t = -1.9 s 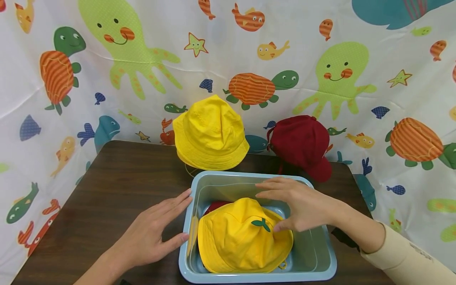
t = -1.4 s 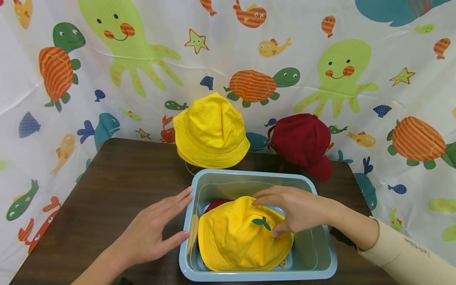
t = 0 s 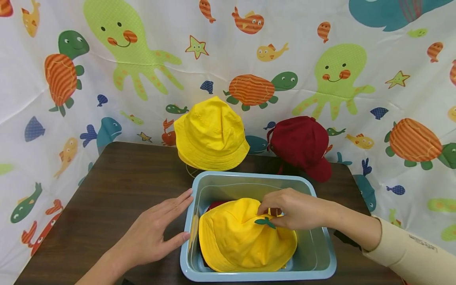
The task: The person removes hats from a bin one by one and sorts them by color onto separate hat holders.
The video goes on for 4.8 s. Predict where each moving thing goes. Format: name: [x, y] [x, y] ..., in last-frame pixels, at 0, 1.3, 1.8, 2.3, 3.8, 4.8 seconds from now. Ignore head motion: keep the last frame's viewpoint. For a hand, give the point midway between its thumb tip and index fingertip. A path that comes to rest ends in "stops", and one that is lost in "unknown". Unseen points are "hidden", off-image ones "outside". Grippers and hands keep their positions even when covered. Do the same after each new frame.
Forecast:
yellow bucket hat with green sprout: [247, 235] [254, 221] [256, 218] [262, 208] [265, 147] [264, 114]
right hand: [249, 217] [264, 195] [268, 188] [271, 174] [282, 105] [284, 67]

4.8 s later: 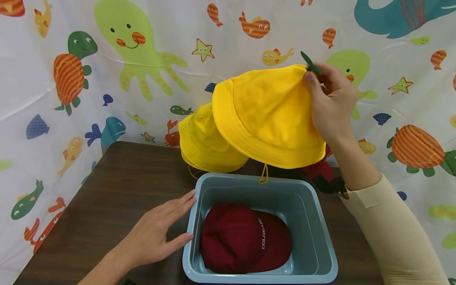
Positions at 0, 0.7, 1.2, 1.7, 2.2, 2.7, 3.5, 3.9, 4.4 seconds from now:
yellow bucket hat with green sprout: [269, 117] [247, 108] [231, 112] [225, 113] [219, 121] [215, 127] stops
right hand: [290, 72] [262, 66] [240, 72] [232, 75] [225, 87] [217, 94] [209, 102] [214, 99] [221, 103]

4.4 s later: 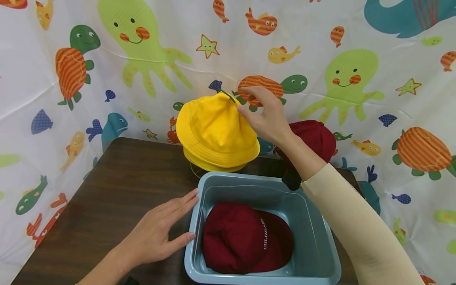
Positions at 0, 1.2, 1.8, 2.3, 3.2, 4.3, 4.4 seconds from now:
right hand: [226, 101] [232, 146] [223, 177] [218, 194] [216, 212] [222, 229] [223, 230]

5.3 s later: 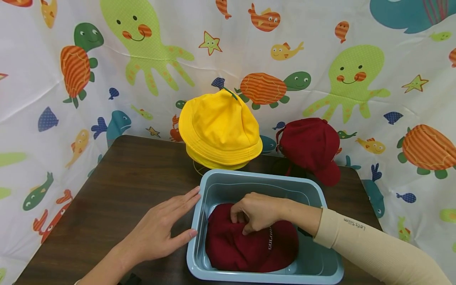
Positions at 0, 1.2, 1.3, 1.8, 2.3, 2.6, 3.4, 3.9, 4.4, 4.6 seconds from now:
maroon baseball cap with white lettering: [249, 238] [249, 234] [250, 233] [251, 227] [253, 221] [253, 217] [261, 204] [274, 184] [287, 164] [293, 156]
right hand: [226, 227] [231, 219] [232, 218] [237, 213] [244, 206] [248, 202] [267, 187] [287, 167] [300, 145] [308, 133]

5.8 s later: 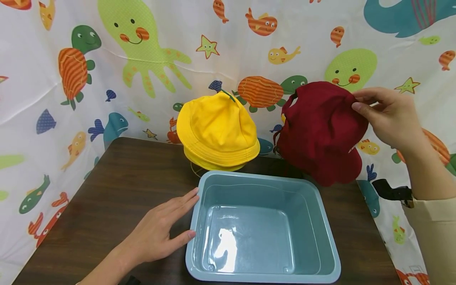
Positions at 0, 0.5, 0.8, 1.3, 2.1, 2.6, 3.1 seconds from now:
maroon baseball cap with white lettering: [323, 129] [323, 132] [321, 135] [318, 139] [314, 144] [312, 145] [311, 147]
right hand: [336, 101] [330, 104] [325, 107] [320, 113] [312, 119] [308, 121] [308, 123]

